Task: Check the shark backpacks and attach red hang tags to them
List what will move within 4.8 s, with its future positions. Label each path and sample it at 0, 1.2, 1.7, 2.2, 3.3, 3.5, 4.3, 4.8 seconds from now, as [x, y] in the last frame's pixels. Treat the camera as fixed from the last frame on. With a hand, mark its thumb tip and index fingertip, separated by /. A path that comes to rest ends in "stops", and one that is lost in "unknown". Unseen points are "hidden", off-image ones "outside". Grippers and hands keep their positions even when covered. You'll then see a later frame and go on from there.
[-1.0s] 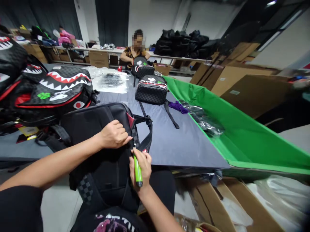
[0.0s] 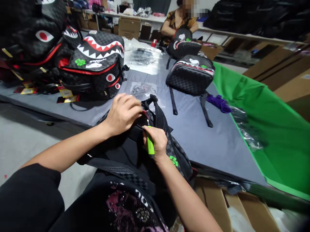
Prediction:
black checkered shark backpack: [133, 151] [132, 143] [130, 142] [128, 140] stops
green pen tool with black cap: [150, 141] [157, 135] [157, 132] [151, 129] [146, 126] stops
left hand: [142, 116]/[142, 112] [138, 124]/[156, 103] [141, 121]/[154, 103] [140, 119]/[151, 102] [137, 118]/[149, 103] [137, 118]/[149, 103] stops
right hand: [144, 132]/[141, 126] [148, 130]/[148, 126] [149, 129]/[147, 127] [146, 129]/[144, 127] [142, 127]/[137, 123] stops

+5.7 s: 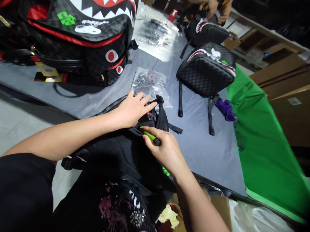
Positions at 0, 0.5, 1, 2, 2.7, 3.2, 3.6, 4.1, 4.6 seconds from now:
black checkered shark backpack: [122, 145] [123, 145] [122, 145] [124, 146] [123, 146] [125, 145] [126, 155] [127, 160] [128, 159]
green pen tool with black cap: [150, 136] [150, 137] [149, 136] [150, 136] [148, 136] [146, 136] [136, 150] [133, 146] [135, 140]
left hand: [140, 119]/[157, 103] [141, 119]/[157, 103] [140, 119]/[158, 103] [141, 118]/[157, 103] [140, 117]/[157, 103] [136, 118]/[154, 101] [120, 120]/[142, 96] [116, 128]/[140, 92] [115, 118]/[136, 92]
right hand: [143, 134]/[139, 127] [143, 134]/[140, 129] [144, 135]/[141, 129] [142, 133]/[138, 128] [143, 133]/[139, 128] [142, 133]/[138, 128] [130, 148]/[124, 143] [127, 147]/[123, 140] [130, 140]/[128, 132]

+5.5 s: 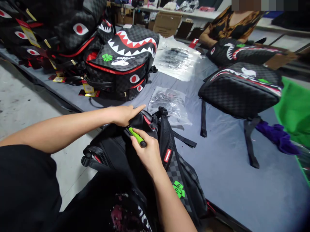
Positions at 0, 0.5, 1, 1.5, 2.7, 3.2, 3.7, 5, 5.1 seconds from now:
black checkered shark backpack: [139, 161] [137, 159] [136, 158] [135, 158] [135, 157] [135, 157] [135, 156] [136, 153] [136, 153]

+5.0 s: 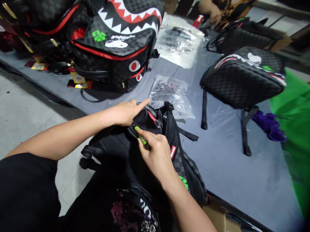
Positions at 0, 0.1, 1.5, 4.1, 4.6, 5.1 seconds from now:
black checkered shark backpack: [139, 155] [139, 154] [139, 138] [133, 155] [137, 155] [254, 162]
green pen tool with black cap: [142, 137] [139, 137] [188, 119] hidden [226, 179] hidden
left hand: [131, 120]/[148, 100] [131, 120]/[148, 100] [132, 121]/[150, 100] [125, 131]/[122, 105] [132, 133]/[129, 119] unknown
right hand: [138, 137]/[132, 129] [137, 137]/[131, 130] [169, 117]/[168, 119] [129, 126]/[127, 123] [187, 161]/[176, 154] unknown

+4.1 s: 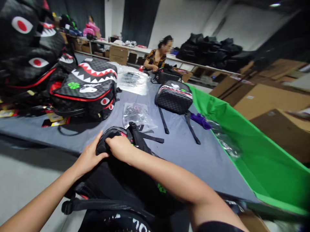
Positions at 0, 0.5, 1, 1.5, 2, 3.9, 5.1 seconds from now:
black checkered shark backpack: [121, 177] [132, 183] [272, 158] [234, 31] [177, 86] stops
green pen tool with black cap: hidden [179, 165] [300, 215] [213, 140] [195, 148] [163, 139] [125, 170]
black checkered shark backpack: [86, 82] [86, 82] [86, 82] [86, 82] [86, 82] [122, 153] [123, 139]
left hand: [108, 154]/[102, 133] [114, 153]/[110, 142] [284, 107]/[258, 90] [211, 57]/[223, 46] [155, 95]/[159, 85] [124, 176]/[136, 169] unknown
right hand: [111, 148]/[109, 146] [156, 162]/[149, 160] [271, 183]/[230, 160] [206, 135]/[197, 131] [185, 146]/[178, 142] [157, 137]/[163, 127] [125, 177]/[126, 170]

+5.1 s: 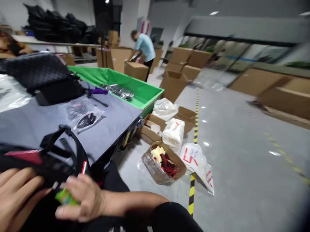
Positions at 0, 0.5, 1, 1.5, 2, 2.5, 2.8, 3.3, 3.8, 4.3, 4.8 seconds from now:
green pen tool with black cap: [65, 197] [74, 164] [58, 167] [62, 166] [36, 188] [52, 161] [55, 157] [52, 158] [50, 156] [53, 154] [53, 154]
black checkered shark backpack: [34, 177] outside outside outside outside outside outside outside outside outside outside
right hand: [73, 200]/[65, 196] [73, 174]/[67, 168] [55, 178]/[46, 172] [59, 178]/[51, 171] [37, 193]/[28, 186] [37, 167]/[47, 164] [36, 169]/[44, 168] [33, 168]/[42, 168] [30, 168]/[41, 168] [32, 166]/[43, 167] [33, 166]/[43, 166]

